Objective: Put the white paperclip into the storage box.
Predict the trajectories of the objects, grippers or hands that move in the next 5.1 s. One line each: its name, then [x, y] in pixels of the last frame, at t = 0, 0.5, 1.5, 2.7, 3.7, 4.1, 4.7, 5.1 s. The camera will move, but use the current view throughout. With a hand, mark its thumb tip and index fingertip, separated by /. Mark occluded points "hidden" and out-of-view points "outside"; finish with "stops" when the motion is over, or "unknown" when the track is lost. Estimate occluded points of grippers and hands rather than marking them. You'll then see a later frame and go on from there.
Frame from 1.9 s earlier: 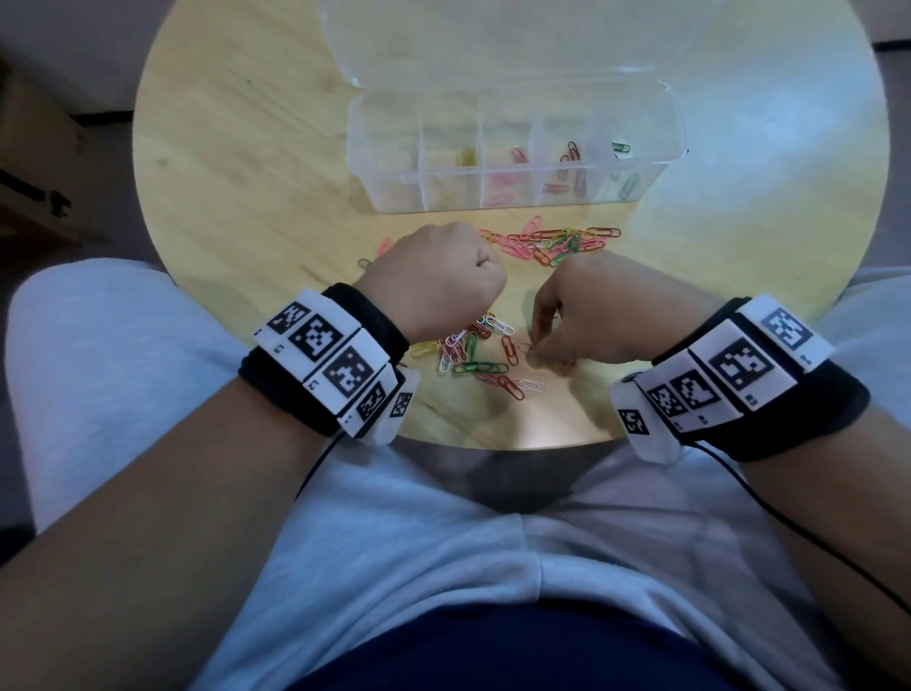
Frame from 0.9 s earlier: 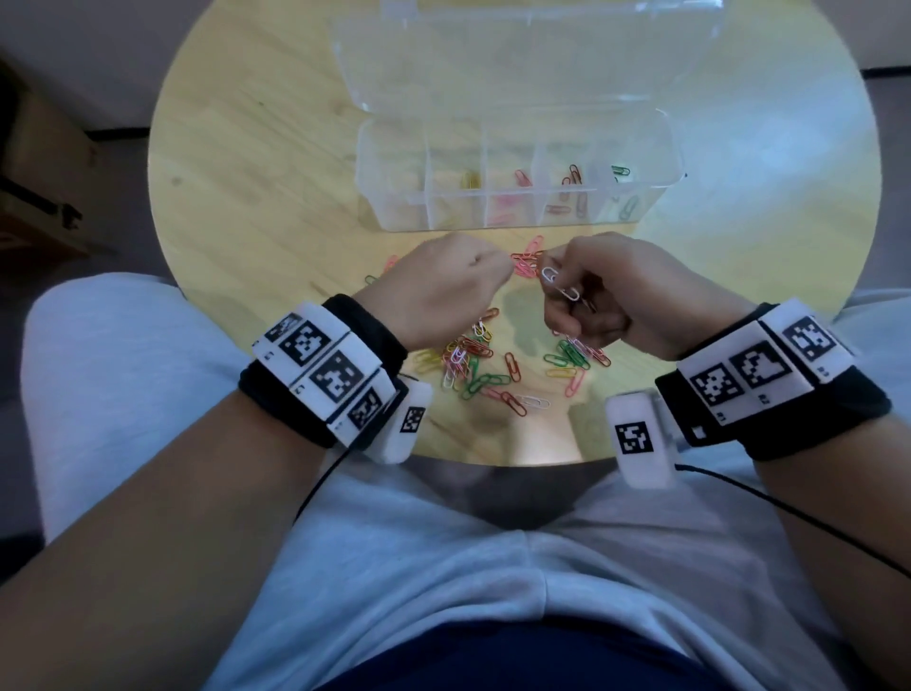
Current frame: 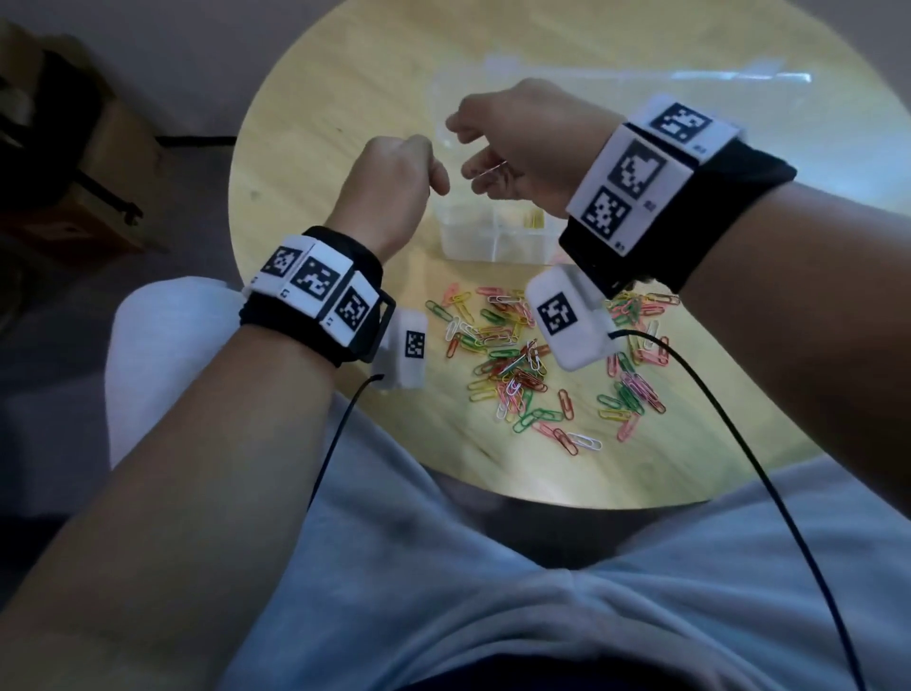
white paperclip: [587, 443] [587, 443] hidden [593, 387] [624, 364] [612, 342] [597, 314] hidden
left hand: [424, 151]/[448, 189] [490, 176]/[486, 212] [537, 349]/[557, 337] [537, 336]/[553, 332] [535, 311]/[545, 314] [524, 344]/[523, 339] [511, 358]/[511, 362] [528, 363]/[526, 361]
right hand: [448, 121]/[457, 147] [563, 140]/[547, 157] [589, 400]/[598, 396] [599, 382]/[609, 379] [606, 337]/[619, 355] [628, 320]/[636, 308] [558, 327]/[554, 329] [569, 356]/[580, 351]

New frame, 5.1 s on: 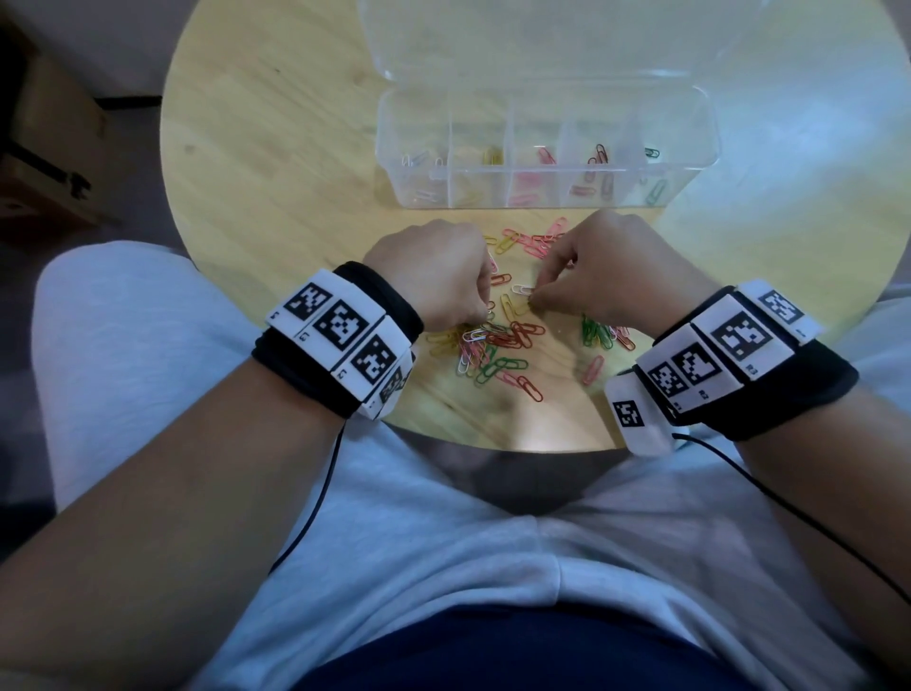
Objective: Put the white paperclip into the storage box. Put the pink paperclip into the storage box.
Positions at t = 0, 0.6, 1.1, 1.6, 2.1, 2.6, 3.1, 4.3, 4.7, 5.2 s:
white paperclip: hidden hidden hidden hidden hidden [596, 251] hidden [440, 127] hidden hidden
white paperclip: [484, 288] [490, 262] hidden hidden hidden hidden hidden hidden hidden hidden
left hand: [488, 311]/[485, 310] [470, 261]/[492, 255] [498, 259]/[497, 252] [496, 269]/[480, 259] [500, 266]/[485, 270] [493, 278]/[479, 268] [482, 188]/[465, 223] [365, 133]/[409, 128] [411, 112]/[441, 104] [471, 210]/[490, 208]
right hand: [530, 302]/[541, 296] [541, 304]/[548, 301] [528, 318]/[540, 306] [521, 334]/[545, 327] [560, 235]/[568, 259] [581, 230]/[588, 233] [596, 263]/[594, 230] [396, 77]/[407, 93] [487, 78]/[481, 67] [568, 245]/[559, 238]

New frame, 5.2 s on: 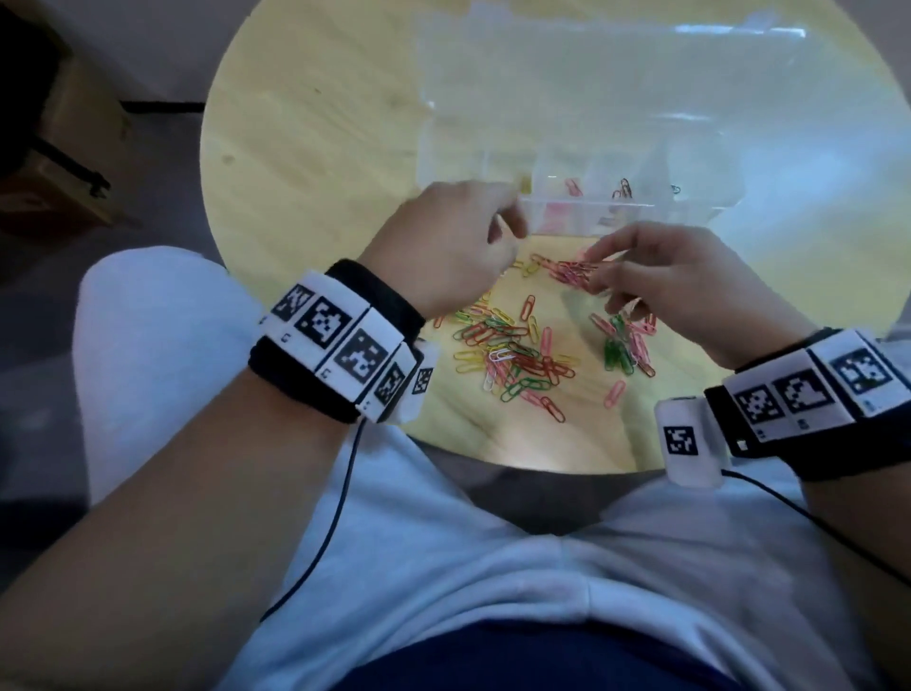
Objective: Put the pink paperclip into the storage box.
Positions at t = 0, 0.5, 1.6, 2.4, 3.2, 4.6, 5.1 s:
yellow paperclip: [567, 360] [567, 360] [567, 360] [567, 354] [553, 361] hidden [599, 372]
left hand: [509, 236]/[526, 235] [510, 312]/[522, 311] [501, 271]/[491, 272] [483, 295]/[485, 290] [476, 292]/[487, 291] [485, 302]/[468, 301] [503, 228]/[493, 252]
right hand: [597, 273]/[589, 266] [521, 332]/[533, 321] [593, 264]/[591, 266] [564, 338]/[573, 343] [558, 360]/[568, 364] [593, 300]/[610, 323] [583, 364]/[582, 360]

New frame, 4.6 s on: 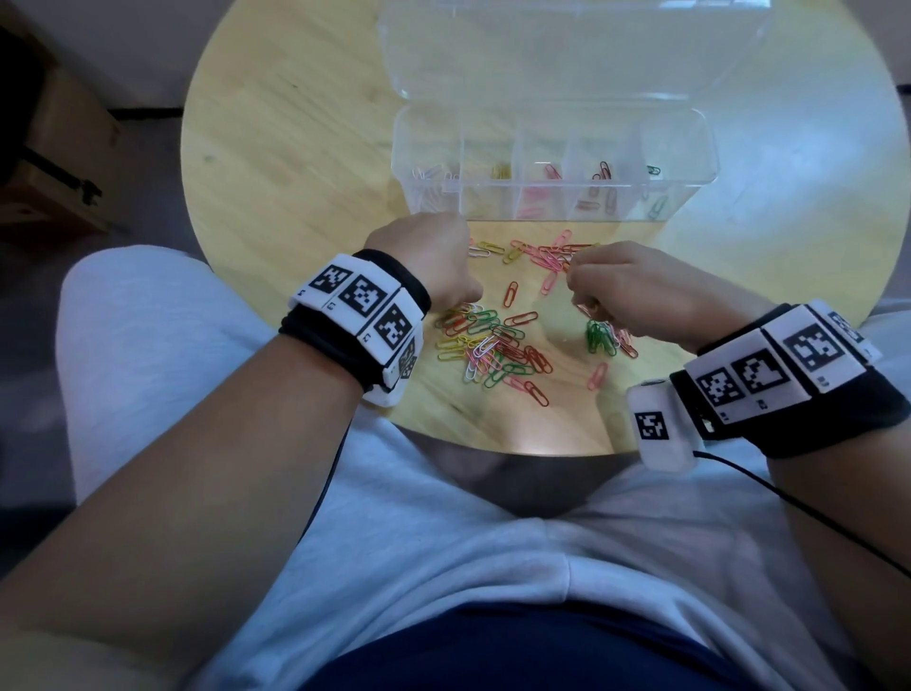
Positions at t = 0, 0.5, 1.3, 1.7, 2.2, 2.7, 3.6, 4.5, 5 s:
red paperclip: [510, 293] [510, 293] [510, 293] [510, 293] [510, 293] [510, 293] [549, 336] hidden hidden
left hand: [467, 291]/[450, 290] [480, 215]/[469, 239] [462, 221]/[469, 262] [489, 165]/[496, 204] [493, 132]/[521, 118] [503, 275]/[518, 275] [488, 278]/[508, 284] [528, 312]/[520, 309] [522, 302]/[509, 288]
right hand: [572, 283]/[588, 305] [561, 346]/[560, 343] [459, 125]/[459, 122] [597, 182]/[591, 159] [612, 235]/[598, 231] [555, 341]/[551, 351] [542, 349]/[556, 335] [582, 306]/[599, 313] [528, 356]/[539, 349]

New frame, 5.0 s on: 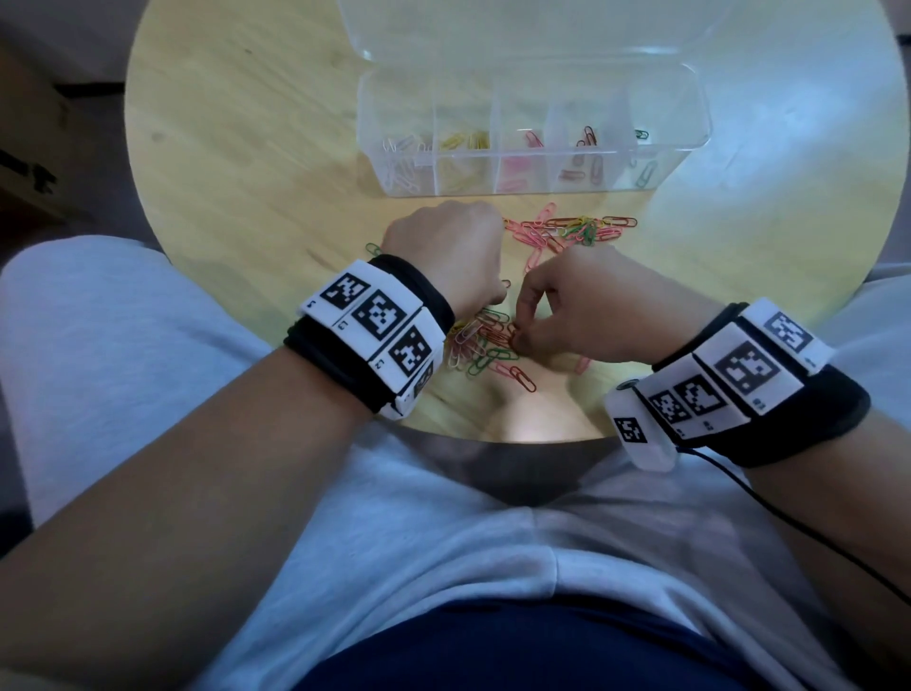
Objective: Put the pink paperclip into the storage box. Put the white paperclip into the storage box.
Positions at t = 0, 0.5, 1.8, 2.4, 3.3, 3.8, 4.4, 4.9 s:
white paperclip: hidden hidden hidden hidden [470, 331] [470, 331] [467, 330] [508, 309]
left hand: [504, 283]/[490, 269] [498, 289]/[474, 278] [472, 272]/[448, 275] [536, 178]/[493, 207] [597, 68]/[593, 91] [602, 140]/[622, 132] [440, 268]/[420, 291] [470, 326]/[448, 311]
right hand: [513, 341]/[524, 332] [527, 274]/[537, 301] [608, 235]/[621, 241] [649, 37]/[658, 30] [769, 28]/[763, 54] [646, 143]/[646, 162] [470, 324]/[462, 316] [510, 315]/[509, 309]

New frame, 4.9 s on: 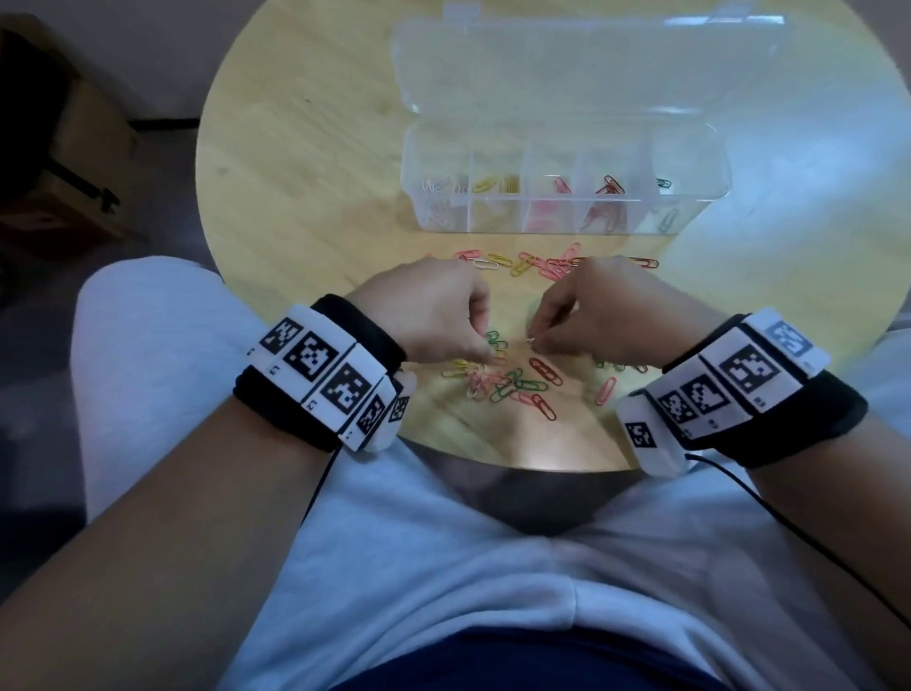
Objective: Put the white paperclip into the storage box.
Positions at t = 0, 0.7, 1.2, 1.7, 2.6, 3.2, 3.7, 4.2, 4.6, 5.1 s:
white paperclip: [531, 339] [571, 290] [584, 271] [635, 277] hidden hidden hidden hidden [650, 255] hidden
left hand: [495, 353]/[475, 338] [499, 339]/[510, 319] [489, 319]/[509, 294] [458, 298]/[468, 311] [476, 306]/[474, 304] [475, 290]/[477, 298] [477, 307]/[473, 300] [477, 327]/[465, 323] [476, 282]/[452, 301] [457, 226]/[456, 207]
right hand: [533, 345]/[532, 339] [563, 299]/[572, 293] [579, 281]/[561, 273] [645, 264]/[620, 277] [606, 293]/[622, 292] [600, 306]/[619, 311] [625, 253]/[633, 273] [616, 262]/[629, 280] [627, 238]/[648, 237] [578, 259]/[599, 228]

